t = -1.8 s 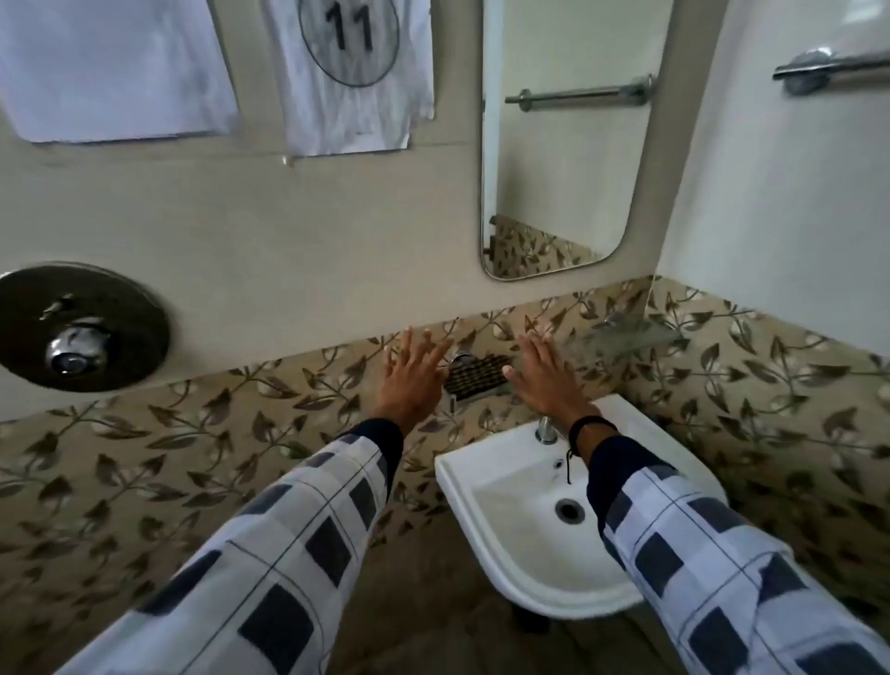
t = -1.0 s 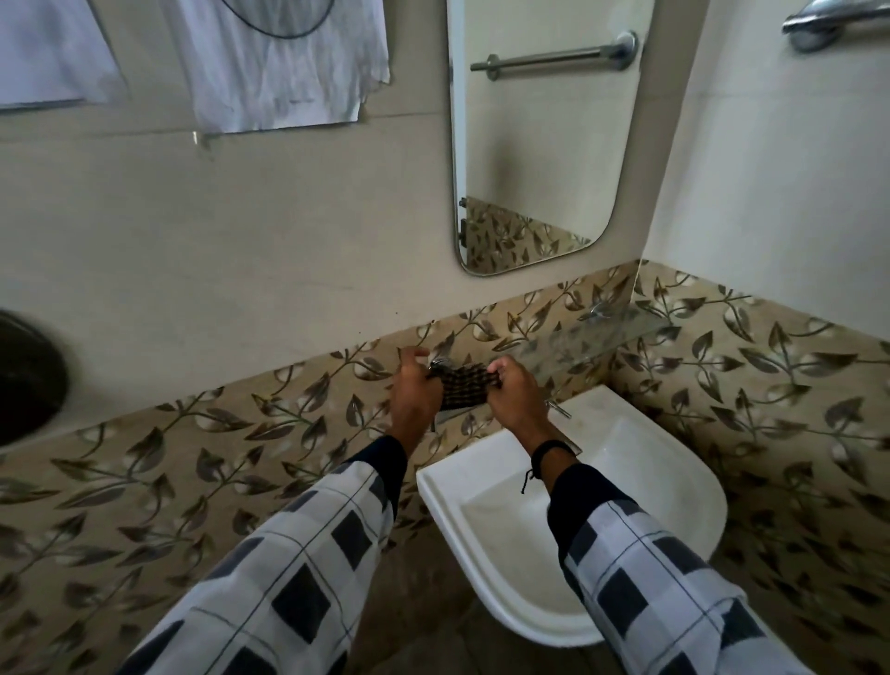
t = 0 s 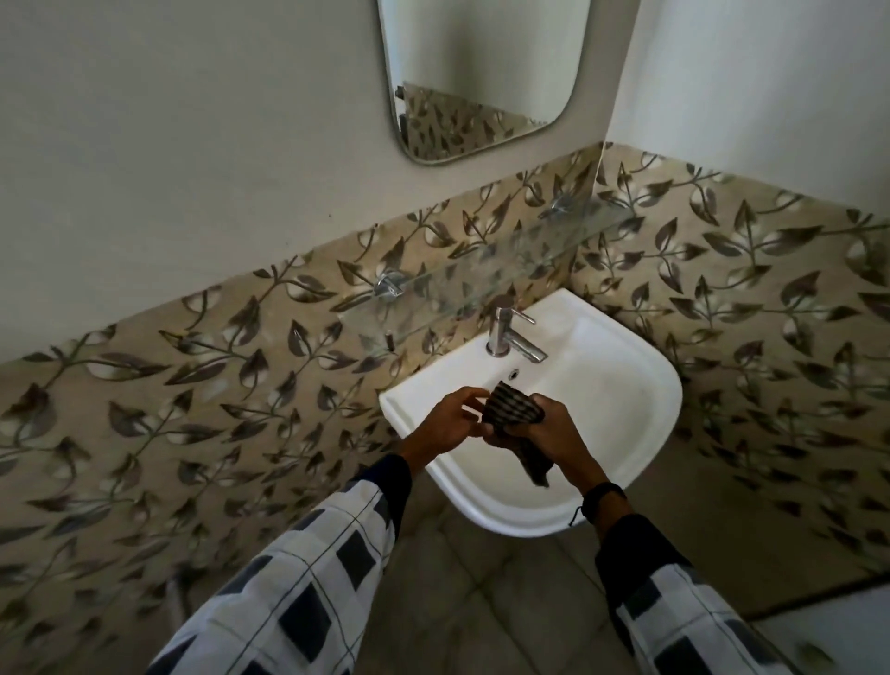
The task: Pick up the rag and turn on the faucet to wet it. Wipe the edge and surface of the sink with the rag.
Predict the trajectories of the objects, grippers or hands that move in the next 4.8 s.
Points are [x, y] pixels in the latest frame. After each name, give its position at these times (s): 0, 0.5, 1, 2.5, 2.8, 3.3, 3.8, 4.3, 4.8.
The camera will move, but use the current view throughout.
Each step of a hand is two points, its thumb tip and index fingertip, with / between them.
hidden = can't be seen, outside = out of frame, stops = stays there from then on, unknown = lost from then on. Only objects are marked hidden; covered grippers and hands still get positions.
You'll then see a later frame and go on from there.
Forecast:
dark checkered rag: [513, 418] [488, 403] [472, 357] [475, 365] [483, 358] [478, 366] [482, 367] [496, 369] [477, 367]
left hand: [487, 433]/[486, 404] [463, 397]/[466, 390] [458, 344]/[460, 333] [472, 381]/[477, 362] [486, 373]/[474, 336] [483, 383]/[477, 352] [489, 390]/[489, 363] [486, 387]/[500, 369] [480, 385]/[482, 360]
right hand: [502, 433]/[522, 426] [500, 422]/[506, 407] [525, 453]/[526, 446] [519, 467]/[518, 462] [510, 466]/[510, 460] [508, 471]/[508, 466] [513, 466]/[512, 461] [506, 466]/[506, 461] [501, 462]/[501, 458]

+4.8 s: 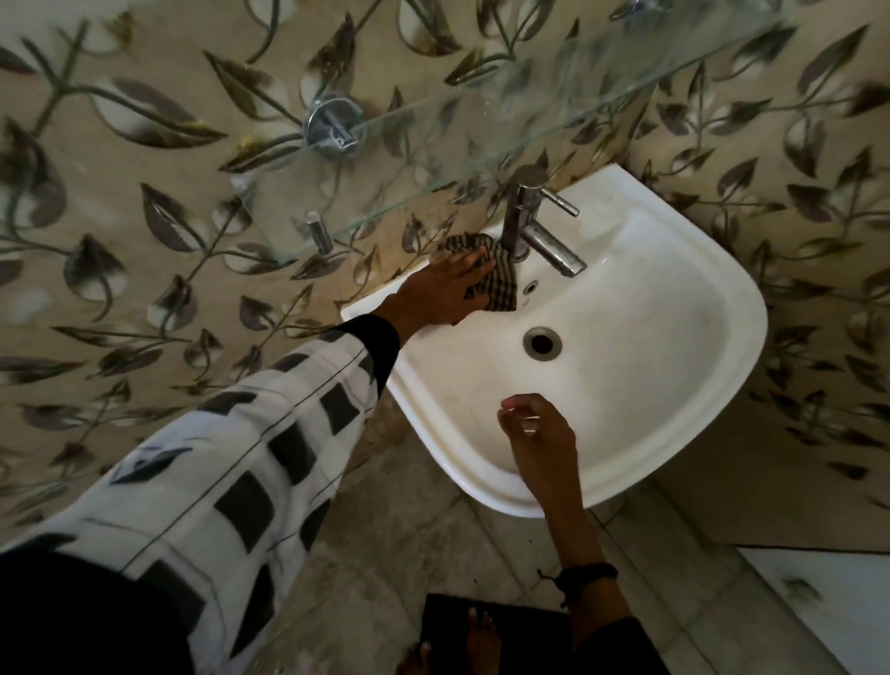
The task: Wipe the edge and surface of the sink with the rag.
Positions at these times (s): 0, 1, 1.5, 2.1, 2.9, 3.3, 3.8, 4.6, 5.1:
dark checkered rag: [481, 273] [464, 269] [438, 291] [467, 281] [434, 297] [427, 308] [419, 306] [391, 310] [405, 305]
left hand: [484, 299]/[490, 262] [468, 294]/[458, 252] [447, 317]/[444, 283] [441, 320]/[435, 324] [442, 325]/[430, 289] [432, 342]/[433, 329] [429, 337]/[420, 293] [412, 339]/[380, 300] [425, 335]/[405, 294]
right hand: [504, 414]/[504, 408] [496, 425]/[496, 418] [480, 438]/[479, 430] [506, 442]/[503, 434] [523, 449]/[521, 442] [504, 458]/[501, 452] [515, 454]/[514, 447] [529, 464]/[526, 459] [503, 454]/[501, 450]

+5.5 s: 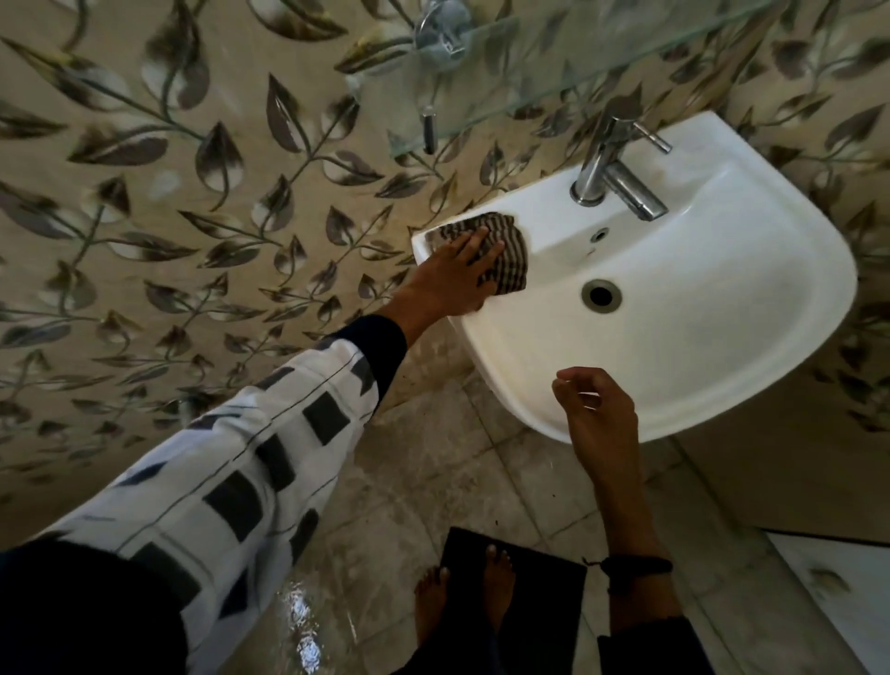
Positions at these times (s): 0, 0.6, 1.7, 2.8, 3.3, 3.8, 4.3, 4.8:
dark checkered rag: [489, 252] [477, 242] [476, 282] [475, 308] [501, 346] [523, 365] [574, 405] [626, 411]
left hand: [464, 315]/[463, 304] [489, 275]/[477, 233] [443, 264]/[451, 232] [496, 249]/[509, 218] [504, 256]/[508, 226] [512, 254]/[503, 228] [514, 261]/[498, 221] [514, 261]/[495, 221]
right hand: [561, 383]/[560, 376] [571, 385]/[569, 379] [474, 312]/[491, 281] [464, 337]/[479, 312] [494, 374]/[511, 367] [501, 382]/[528, 380] [566, 415]/[577, 405] [596, 421]/[636, 399]

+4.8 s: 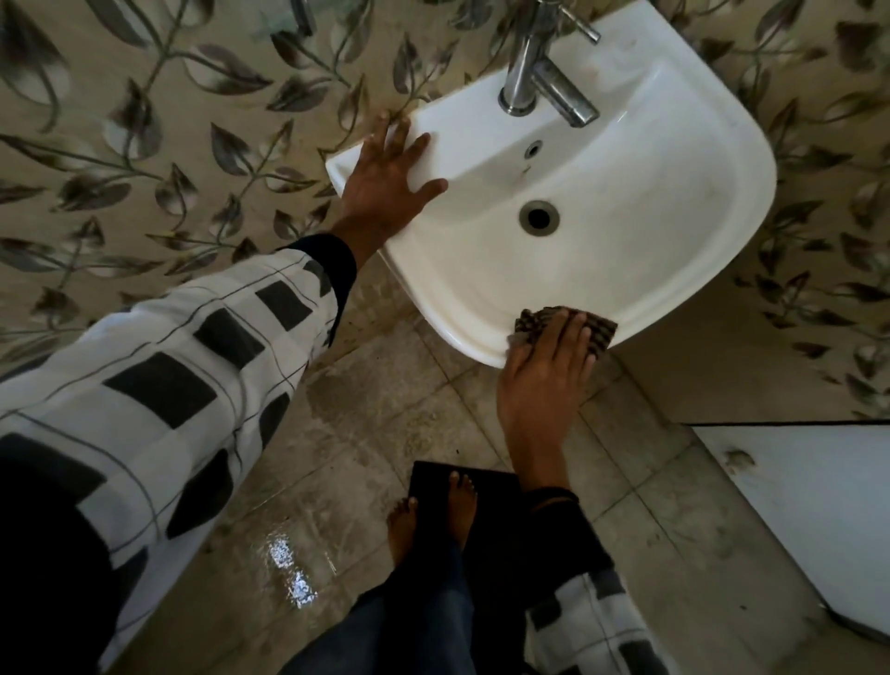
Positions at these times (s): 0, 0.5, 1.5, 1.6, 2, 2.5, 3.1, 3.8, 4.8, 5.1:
dark checkered rag: [562, 331] [518, 332] [419, 274] [409, 266] [383, 233] [434, 293] [492, 337] [524, 348] [582, 331] [587, 326]
left hand: [441, 183]/[418, 137] [443, 182]/[418, 136] [384, 174]/[397, 144] [384, 187]/[400, 160] [386, 170]/[404, 137] [416, 173]/[416, 117] [423, 175]/[422, 120] [419, 166]/[426, 146] stops
right hand: [534, 344]/[572, 319] [490, 351]/[518, 324] [410, 299]/[417, 253] [407, 290]/[413, 244] [378, 258]/[389, 213] [409, 314]/[429, 270] [481, 369]/[488, 328] [503, 345]/[537, 332] [550, 347]/[593, 334] [561, 331]/[595, 333]

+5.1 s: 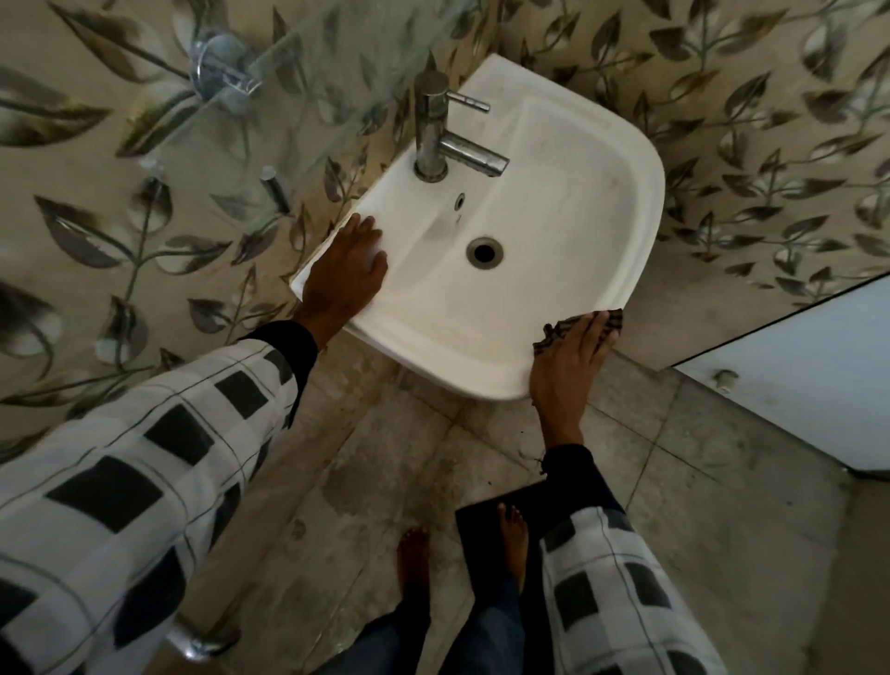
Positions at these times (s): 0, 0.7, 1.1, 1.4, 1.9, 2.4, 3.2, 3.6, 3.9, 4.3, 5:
dark checkered rag: [576, 331] [586, 330] [597, 308] [603, 303] [604, 299] [608, 288] [616, 278] [613, 281] [621, 271] [621, 268] [628, 252]
left hand: [378, 256]/[373, 233] [381, 252]/[373, 218] [383, 258]/[375, 224] [470, 218]/[483, 180] [546, 131]/[521, 146] [526, 142]/[503, 154] stops
right hand: [558, 346]/[583, 334] [590, 336]/[628, 327] [603, 327]/[616, 305] [585, 328]/[622, 303] [583, 318]/[619, 290] [592, 299]/[622, 271] [594, 293]/[618, 270] [590, 299]/[609, 279] [597, 298]/[632, 265] [595, 291]/[631, 258] [614, 266]/[629, 246]

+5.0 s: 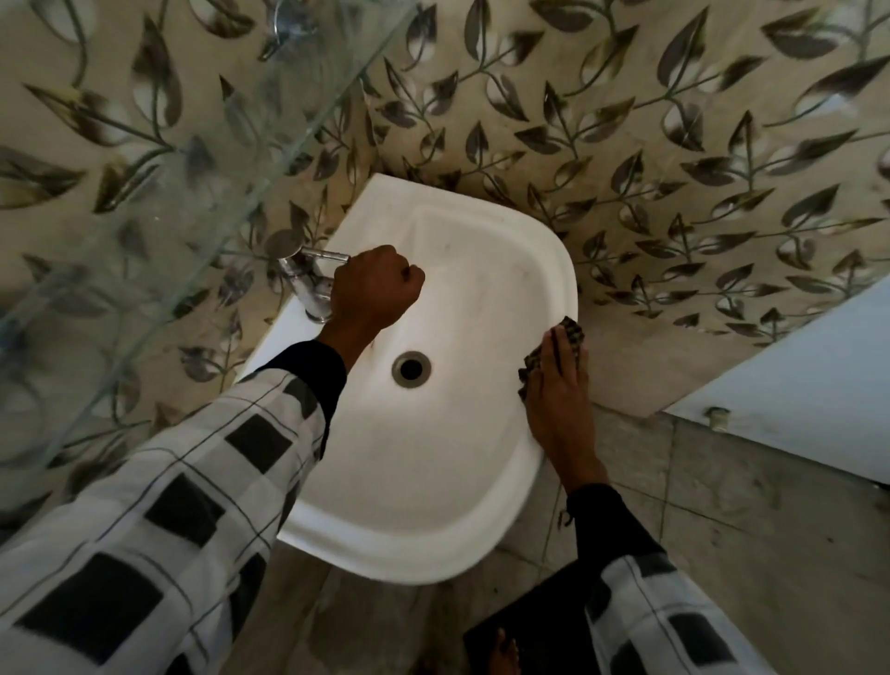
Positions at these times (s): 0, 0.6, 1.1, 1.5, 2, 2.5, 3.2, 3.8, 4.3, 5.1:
dark checkered rag: [552, 352] [554, 334] [553, 331] [555, 322] [556, 302] [555, 298] [555, 289] [558, 279] [554, 263] [552, 250]
right hand: [539, 373]/[553, 342] [539, 356]/[555, 328] [537, 358]/[555, 323] [536, 345]/[556, 312] [536, 331]/[556, 294] [536, 334]/[554, 293] [537, 324]/[553, 287] [535, 319]/[551, 273] [533, 301]/[547, 257] [529, 292]/[537, 247]

